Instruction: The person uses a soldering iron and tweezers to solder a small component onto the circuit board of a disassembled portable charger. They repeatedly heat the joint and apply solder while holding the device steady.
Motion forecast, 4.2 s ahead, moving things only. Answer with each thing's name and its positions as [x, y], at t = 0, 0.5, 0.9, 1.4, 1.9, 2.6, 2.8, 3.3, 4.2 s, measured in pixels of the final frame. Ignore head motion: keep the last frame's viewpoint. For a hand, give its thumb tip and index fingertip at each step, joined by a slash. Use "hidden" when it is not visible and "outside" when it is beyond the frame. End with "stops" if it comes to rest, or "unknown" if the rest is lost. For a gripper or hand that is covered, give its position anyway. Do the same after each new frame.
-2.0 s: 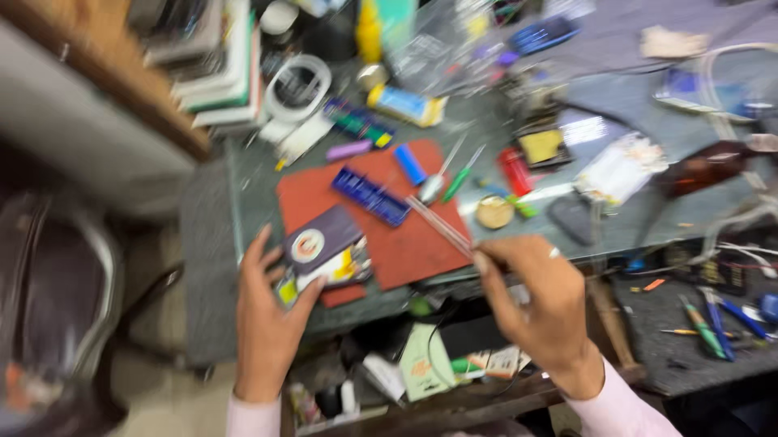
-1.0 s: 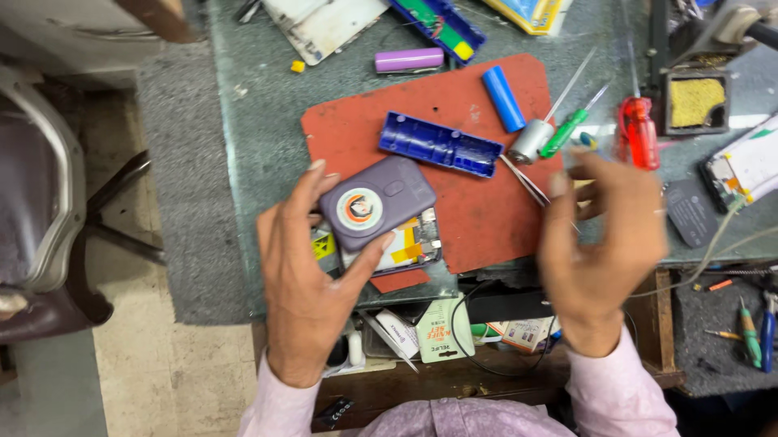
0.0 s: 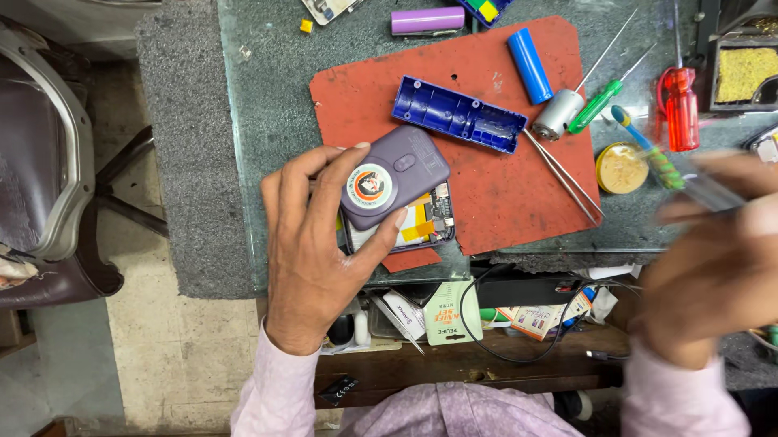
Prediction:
opened purple power bank: [394, 191] [398, 190] [404, 181] [405, 181] [408, 183] [405, 182] [404, 183] [403, 182] [392, 195]
black soldering iron: [717, 197] [590, 278] [578, 264] [548, 278] [540, 281] [536, 283] [537, 284] [534, 282] [721, 258]
left hand: [398, 217]/[362, 152] [413, 215]/[366, 141] [422, 217]/[429, 193] [431, 213]/[439, 191] [435, 219]/[442, 193] [430, 221]/[441, 190] [432, 221]/[440, 192] [428, 218]/[440, 192] [398, 263]/[338, 203]
right hand: [720, 206]/[688, 169] [516, 234]/[524, 227] [489, 219]/[490, 205] [470, 218]/[481, 212] [459, 221]/[475, 215] [453, 222]/[474, 215] [454, 223]/[473, 216] [452, 223]/[470, 216] [677, 188]/[682, 205]

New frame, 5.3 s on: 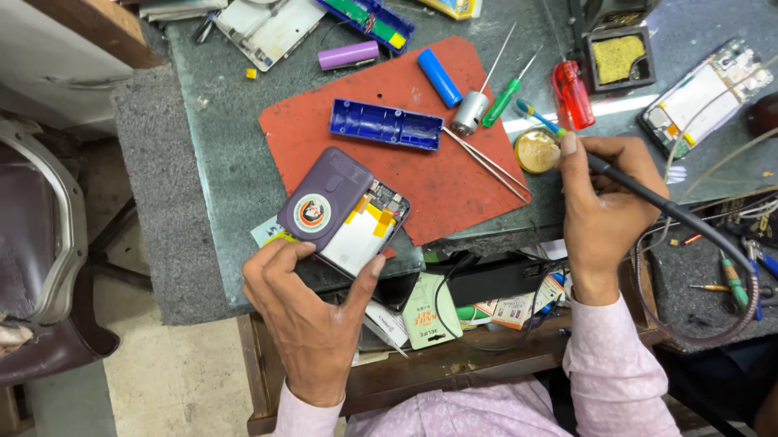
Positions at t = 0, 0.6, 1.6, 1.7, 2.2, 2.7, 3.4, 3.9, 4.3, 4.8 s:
opened purple power bank: [343, 214] [355, 212] [358, 202] stops
black soldering iron: [638, 191] [508, 242] [477, 250] [478, 250] [479, 250] [482, 248] [494, 233] stops
left hand: [382, 261]/[305, 247] [369, 200]/[365, 181] [378, 214]/[379, 184] stops
right hand: [572, 137]/[576, 155] [448, 215]/[457, 200] [404, 217]/[427, 209] [403, 216]/[427, 210] [405, 215]/[426, 209] [407, 215]/[430, 210] [415, 218]/[420, 201] stops

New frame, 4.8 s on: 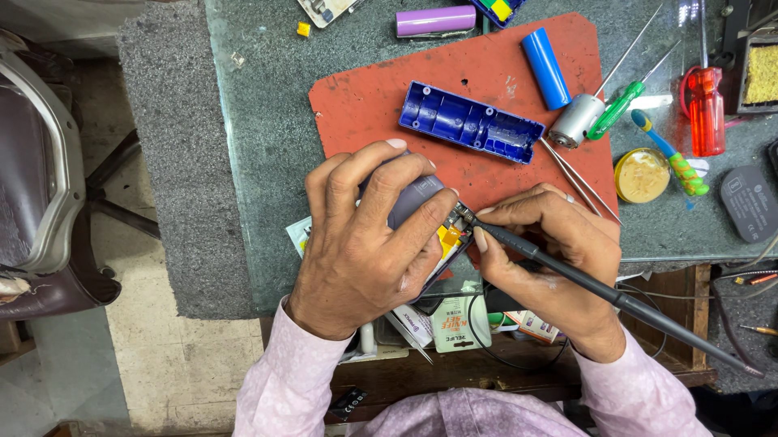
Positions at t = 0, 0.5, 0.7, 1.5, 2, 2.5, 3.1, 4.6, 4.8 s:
black soldering iron: [576, 276] [577, 275] [577, 276] [581, 275] [593, 284] outside outside hidden hidden
left hand: [436, 229]/[449, 197] [436, 229]/[449, 197] [437, 230]/[449, 197] [432, 226]/[450, 197] [433, 226]/[450, 196] [427, 222]/[449, 196] [428, 221]/[448, 193] [429, 212]/[447, 190] [463, 257]/[487, 231]
right hand: [477, 237]/[490, 219] [481, 235]/[491, 219] [479, 235]/[489, 218] [482, 232]/[495, 220] [497, 233]/[512, 228] outside/[776, 154] outside outside [773, 354]/[774, 358]

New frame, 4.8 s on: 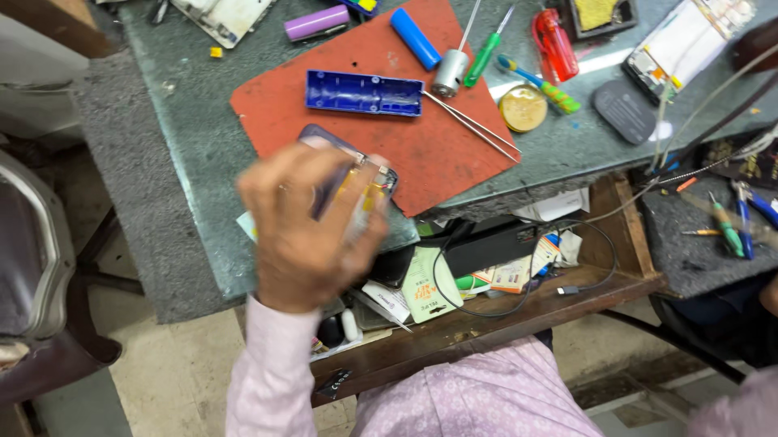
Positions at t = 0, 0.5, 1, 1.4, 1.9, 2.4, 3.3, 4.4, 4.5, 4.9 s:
opened purple power bank: [340, 182] [330, 191] [330, 191] [327, 183] [327, 172] stops
beige braided USB cable: hidden [607, 273] [569, 197] [562, 155] [560, 163] [556, 160] [556, 160] [544, 162] stops
left hand: [384, 203]/[388, 169] [486, 310]/[501, 286] [437, 264]/[431, 245] [382, 231]/[374, 200] [363, 212]/[357, 180] [365, 202]/[365, 156] [364, 195]/[367, 155] stops
right hand: [732, 257]/[736, 262] [681, 261]/[686, 262] [465, 260]/[453, 230] [446, 153]/[411, 135] [428, 169]/[415, 153] [441, 167]/[417, 155] [440, 167]/[415, 160] [429, 176]/[407, 158] [429, 173]/[409, 157] [427, 169]/[410, 155]

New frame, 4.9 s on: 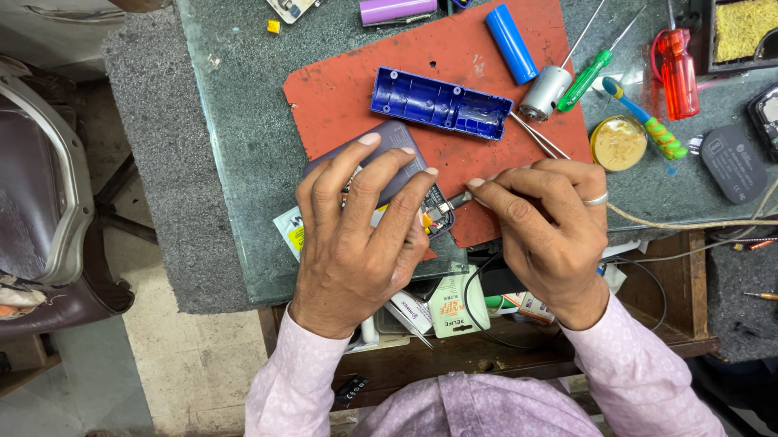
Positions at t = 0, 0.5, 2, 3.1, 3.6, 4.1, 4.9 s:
left hand: [413, 214]/[429, 173] [413, 213]/[427, 173] [425, 228]/[420, 214] [420, 219]/[416, 203] stops
right hand: [489, 193]/[476, 179] [487, 197]/[472, 181] [491, 195]/[463, 186] [461, 245]/[454, 226] [454, 246]/[451, 229] [450, 244]/[451, 222] [451, 244]/[447, 220]

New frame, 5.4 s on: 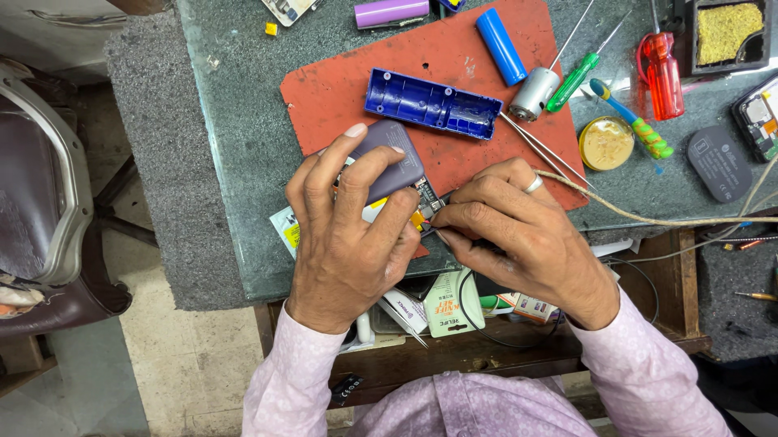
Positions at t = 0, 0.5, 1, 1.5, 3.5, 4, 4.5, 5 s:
opened purple power bank: [378, 181] [380, 181] [376, 178] [365, 119] hidden hidden [359, 131] [365, 151]
beige braided USB cable: [615, 210] [612, 209] [563, 194] [561, 175] [560, 189] stops
left hand: [416, 218]/[411, 201] [405, 217]/[409, 197] [381, 196]/[387, 185] [384, 133]/[383, 136] unknown
right hand: [445, 243]/[442, 221] [451, 243]/[447, 224] [452, 242]/[447, 227] outside outside outside outside outside

